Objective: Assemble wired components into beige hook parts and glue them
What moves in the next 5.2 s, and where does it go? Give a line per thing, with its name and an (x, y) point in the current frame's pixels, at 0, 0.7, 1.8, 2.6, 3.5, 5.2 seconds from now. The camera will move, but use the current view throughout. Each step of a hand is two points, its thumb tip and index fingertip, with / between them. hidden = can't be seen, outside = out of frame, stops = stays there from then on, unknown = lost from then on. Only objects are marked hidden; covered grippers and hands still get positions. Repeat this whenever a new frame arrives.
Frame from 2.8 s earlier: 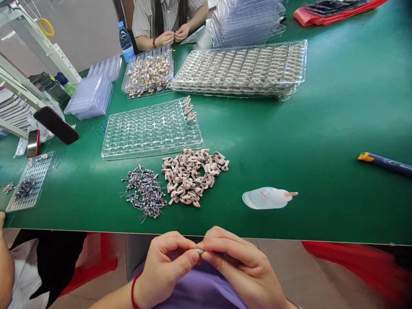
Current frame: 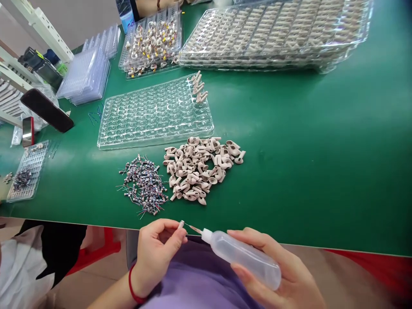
translucent glue bottle with needle tip: (241, 256) (242, 257) (242, 257) (264, 258) (240, 258) (284, 201)
beige hook part with fitted component: (181, 226) (182, 226) (182, 226) (182, 228) (183, 224) (198, 246)
left hand: (186, 230)/(184, 230) (185, 231)/(183, 230) (185, 231)/(184, 231) (184, 232)/(184, 230) (180, 229)/(183, 225) (198, 245)/(200, 252)
right hand: (234, 257)/(230, 238) (233, 256)/(230, 238) (236, 258)/(230, 238) (246, 264)/(244, 239) (229, 260)/(229, 240) (262, 249)/(259, 241)

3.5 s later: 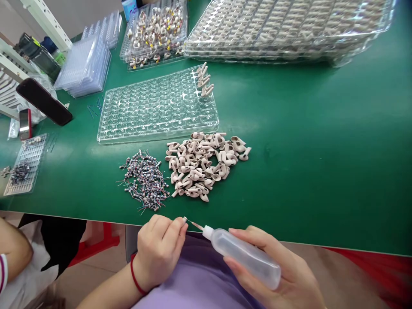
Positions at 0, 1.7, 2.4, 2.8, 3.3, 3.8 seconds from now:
translucent glue bottle with needle tip: (243, 255) (290, 197) stops
beige hook part with fitted component: (184, 221) (200, 242) (210, 258) (213, 261) (193, 246) (192, 241)
left hand: (180, 225)/(183, 221) (200, 242)/(201, 249) (214, 259)/(213, 270) (216, 263)/(216, 271) (199, 246)/(194, 249) (198, 239)/(196, 244)
right hand: (230, 256)/(231, 237) (265, 247)/(263, 238) (218, 255)/(214, 262) (219, 261)/(216, 267) (203, 261)/(198, 255) (202, 250)/(194, 246)

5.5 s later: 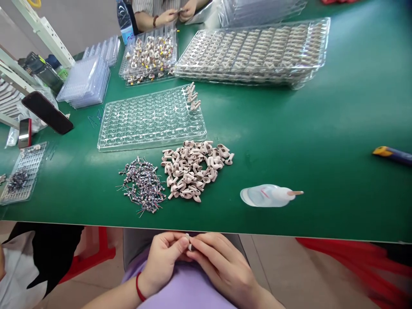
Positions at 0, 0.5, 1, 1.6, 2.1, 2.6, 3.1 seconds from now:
beige hook part with fitted component: (189, 242) (189, 244) (190, 245) (195, 261) (194, 260) (191, 257) (195, 257)
left hand: (191, 239)/(192, 244) (196, 249)/(191, 255) (198, 253)/(193, 256) (198, 261)/(193, 264) (197, 263)/(191, 267) (195, 259)/(189, 263) (196, 255)/(193, 261)
right hand: (198, 248)/(189, 244) (199, 257)/(188, 251) (208, 263)/(186, 255) (198, 249)/(195, 244) (199, 224)/(188, 224) (199, 223)/(189, 226) (207, 229)/(198, 229)

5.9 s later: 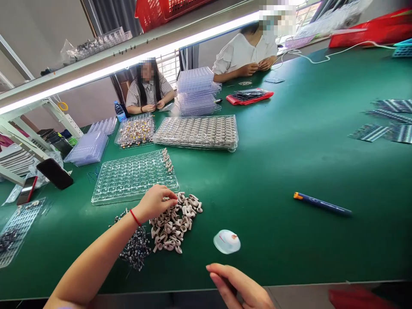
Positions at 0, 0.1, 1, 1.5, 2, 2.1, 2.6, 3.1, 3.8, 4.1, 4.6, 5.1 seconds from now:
small wired component: hidden hidden (141, 264) (160, 267) (170, 276) (173, 282) (182, 282) (191, 303) (195, 286) (192, 285) stops
beige hook part: hidden hidden hidden hidden hidden hidden hidden hidden (162, 251) (162, 252) (170, 272) (172, 275)
left hand: (176, 200)/(177, 202) (172, 208)/(173, 210) (141, 271)/(142, 262) (152, 272)/(156, 262) (172, 280)/(172, 278) (174, 282)/(174, 280) (171, 275)/(167, 279) (193, 307)/(187, 297) (158, 252)/(164, 252) (156, 252)/(160, 253) (171, 274)/(165, 264) (172, 279)/(165, 266)

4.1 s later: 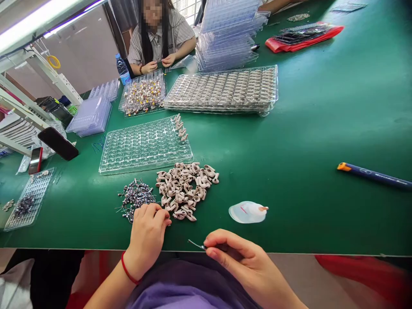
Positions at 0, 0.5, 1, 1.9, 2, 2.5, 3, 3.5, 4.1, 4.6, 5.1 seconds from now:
beige hook part: (169, 218) (180, 236) (182, 239) (193, 244) (192, 247) (194, 249) (190, 248) (192, 248) (192, 249) (195, 251) (197, 256)
left hand: (164, 218)/(167, 219) (181, 238)/(175, 229) (182, 243)/(174, 231) (194, 256)/(191, 243) (195, 257)/(192, 244) (199, 258)/(193, 248) (196, 258)/(189, 245) (199, 260)/(191, 246) (199, 262)/(191, 247) (202, 264)/(194, 250) (203, 269)/(194, 254)
right hand: (207, 250)/(206, 251) (210, 256)/(210, 260) (211, 253)/(210, 259) (207, 253)/(208, 259) (207, 253)/(209, 258) (206, 248)/(209, 256) (207, 254)/(206, 254) (211, 257)/(209, 258) (208, 253)/(208, 255) (207, 256)/(205, 258) (208, 260)/(207, 262)

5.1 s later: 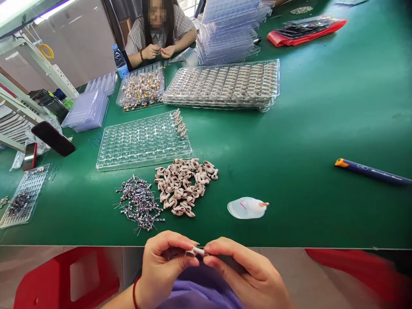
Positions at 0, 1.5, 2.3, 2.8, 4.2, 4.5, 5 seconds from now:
translucent glue bottle with needle tip: (247, 208) (247, 208) (247, 208) (247, 208) hidden (223, 260) (222, 264)
beige hook part: (196, 251) (196, 257) (199, 261) (199, 262) (176, 237) (170, 233) (172, 236)
left hand: (202, 265)/(193, 250) (204, 288)/(199, 252) (203, 264)/(204, 263) (203, 266)/(205, 265) (177, 238)/(175, 241) (175, 232)/(171, 242) (179, 235)/(172, 244)

